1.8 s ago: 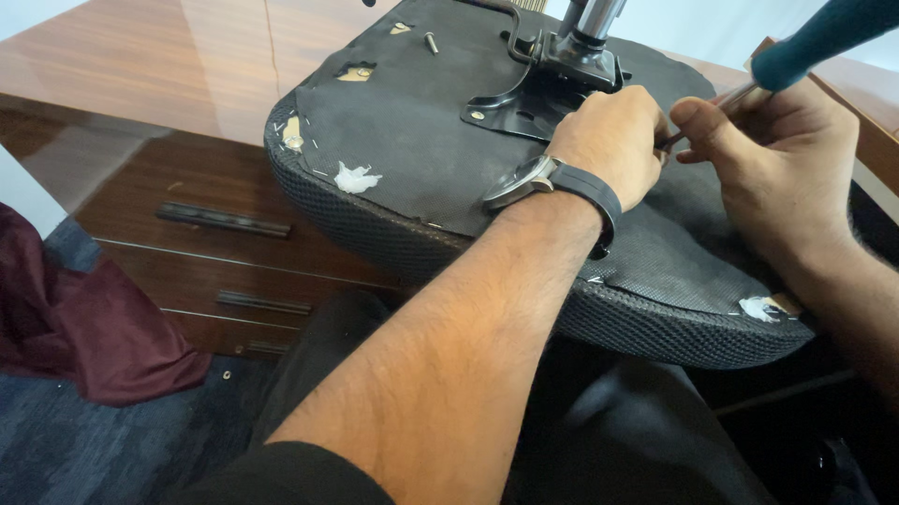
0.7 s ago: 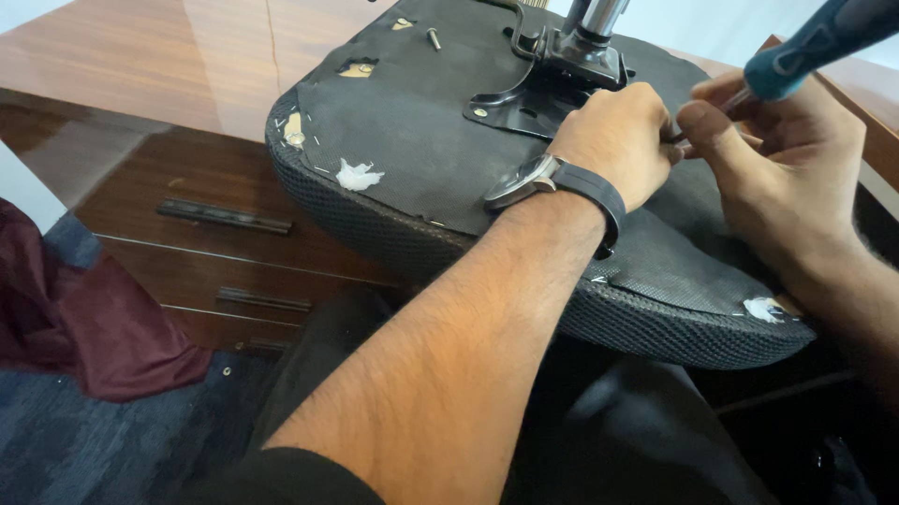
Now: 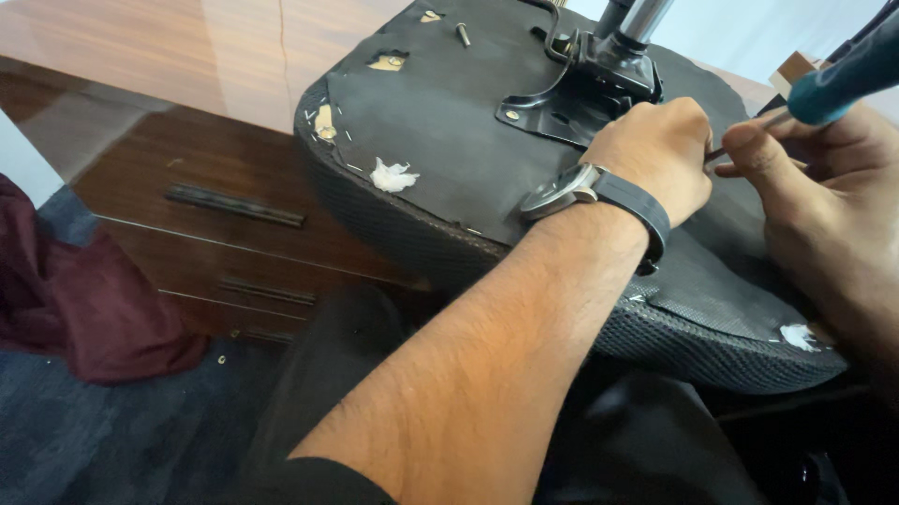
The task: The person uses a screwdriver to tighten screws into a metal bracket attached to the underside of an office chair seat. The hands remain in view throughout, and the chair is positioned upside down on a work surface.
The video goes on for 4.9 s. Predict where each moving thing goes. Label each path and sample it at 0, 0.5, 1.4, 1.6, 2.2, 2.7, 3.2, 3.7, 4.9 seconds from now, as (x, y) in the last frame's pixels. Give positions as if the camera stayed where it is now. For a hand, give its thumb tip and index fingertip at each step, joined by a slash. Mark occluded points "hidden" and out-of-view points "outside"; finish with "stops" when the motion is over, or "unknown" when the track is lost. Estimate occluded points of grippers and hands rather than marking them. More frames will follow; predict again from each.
teal-handled screwdriver: (818, 98) (840, 96) (817, 107) (822, 107) (742, 157) (732, 157) (793, 90) (769, 61) (842, 51)
left hand: (693, 162)/(690, 147) (712, 162)/(694, 145) (710, 163)/(707, 158) (698, 165)/(704, 157) (699, 141)/(706, 145) (689, 151)/(691, 146) (678, 151)/(676, 141) (682, 147)/(671, 132) (688, 174)/(695, 141)
right hand: (733, 140)/(738, 143) (738, 129)/(753, 136) (731, 136)/(732, 137) (726, 132)/(731, 145) (737, 164)/(734, 164) (754, 154)/(734, 175) (710, 127)/(698, 133) (712, 107)/(705, 100) (783, 100)/(747, 99)

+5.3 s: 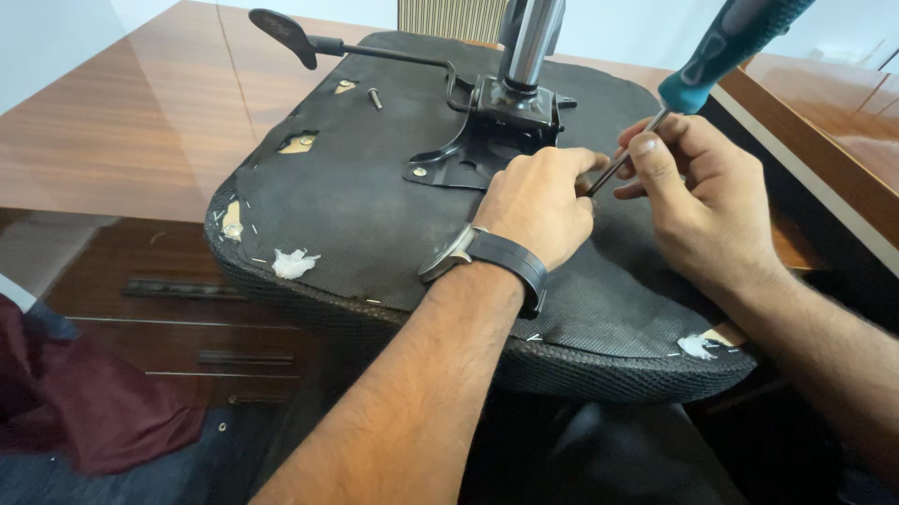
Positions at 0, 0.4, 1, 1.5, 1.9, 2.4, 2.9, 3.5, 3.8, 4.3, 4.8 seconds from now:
teal-handled screwdriver: (684, 93) (679, 100) (670, 122) (670, 139) (694, 129) (697, 124) (723, 125) (688, 86) (687, 90) (689, 89) (676, 94)
left hand: (586, 199)/(603, 162) (600, 193)/(603, 186) (594, 198)/(602, 183) (594, 205)/(577, 204) (583, 220)/(585, 205) (587, 203)/(577, 199) (593, 213)/(577, 172) (592, 192)/(601, 182) (572, 204)/(597, 181) (571, 203)/(596, 182) (601, 183)/(596, 182)
right hand: (640, 142)/(628, 145) (626, 150)/(630, 152) (613, 169)/(620, 168) (609, 176)/(622, 180) (613, 158)/(628, 178) (615, 155)/(621, 175) (636, 126)/(623, 180) (650, 146)/(630, 127) (638, 140)/(626, 130) (639, 141)/(629, 131) (622, 145)/(620, 142)

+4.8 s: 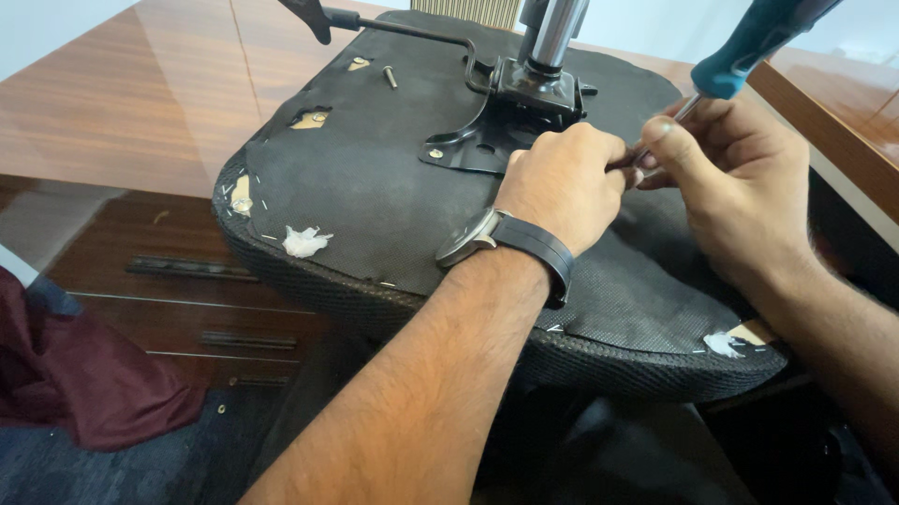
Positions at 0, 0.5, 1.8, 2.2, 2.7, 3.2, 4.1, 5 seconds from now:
teal-handled screwdriver: (718, 77) (721, 84) (691, 80) (704, 64) (720, 75) (725, 75) (705, 73) (719, 81)
left hand: (629, 170)/(623, 170) (628, 170)/(625, 176) (617, 175)/(621, 172) (598, 185)/(622, 160) (621, 174)/(629, 160) (612, 184)/(620, 169) (625, 174)/(629, 161) (621, 180)/(619, 167)
right hand: (655, 131)/(652, 127) (654, 136)/(654, 139) (658, 141)/(639, 122) (665, 125)/(652, 129) (675, 128)/(654, 115) (664, 119)/(670, 129) (666, 130)/(655, 114) (660, 123)/(670, 132)

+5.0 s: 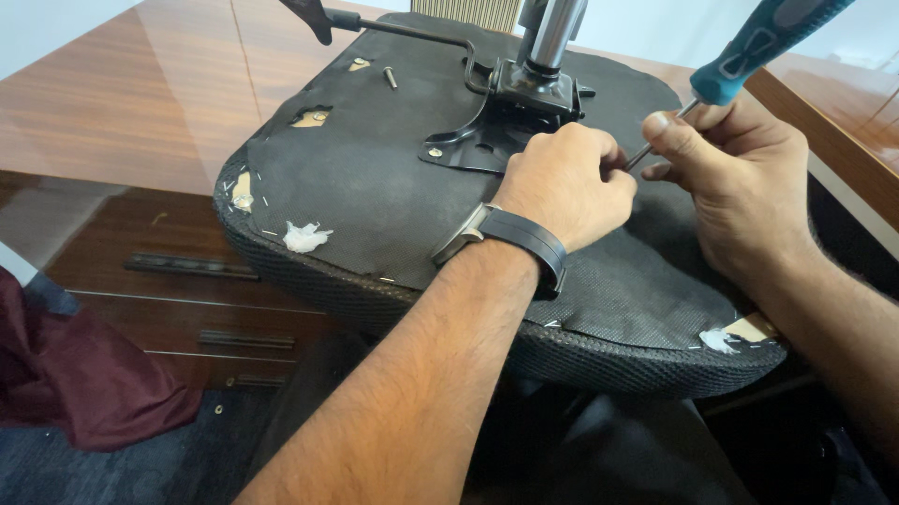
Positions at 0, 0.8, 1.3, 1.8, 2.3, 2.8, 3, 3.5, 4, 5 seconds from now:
teal-handled screwdriver: (715, 83) (707, 82) (707, 84) (706, 82) (698, 80) (715, 104) (714, 91) (703, 82) (697, 79) (690, 142)
left hand: (619, 181)/(617, 168) (601, 177)/(620, 167) (613, 174)/(623, 178) (623, 180)/(622, 169) (603, 168)/(615, 167) (603, 183)/(616, 175) (604, 183)/(615, 181) (610, 181)/(620, 174) (605, 181)/(620, 175) (545, 137)/(513, 79)
right hand: (657, 125)/(667, 133) (672, 124)/(670, 128) (683, 129)/(649, 116) (659, 126)/(663, 125) (666, 126)/(655, 132) (670, 140)/(654, 138) (684, 143)/(651, 127) (664, 130)/(644, 126) (658, 127)/(645, 134) (638, 148)/(646, 134)

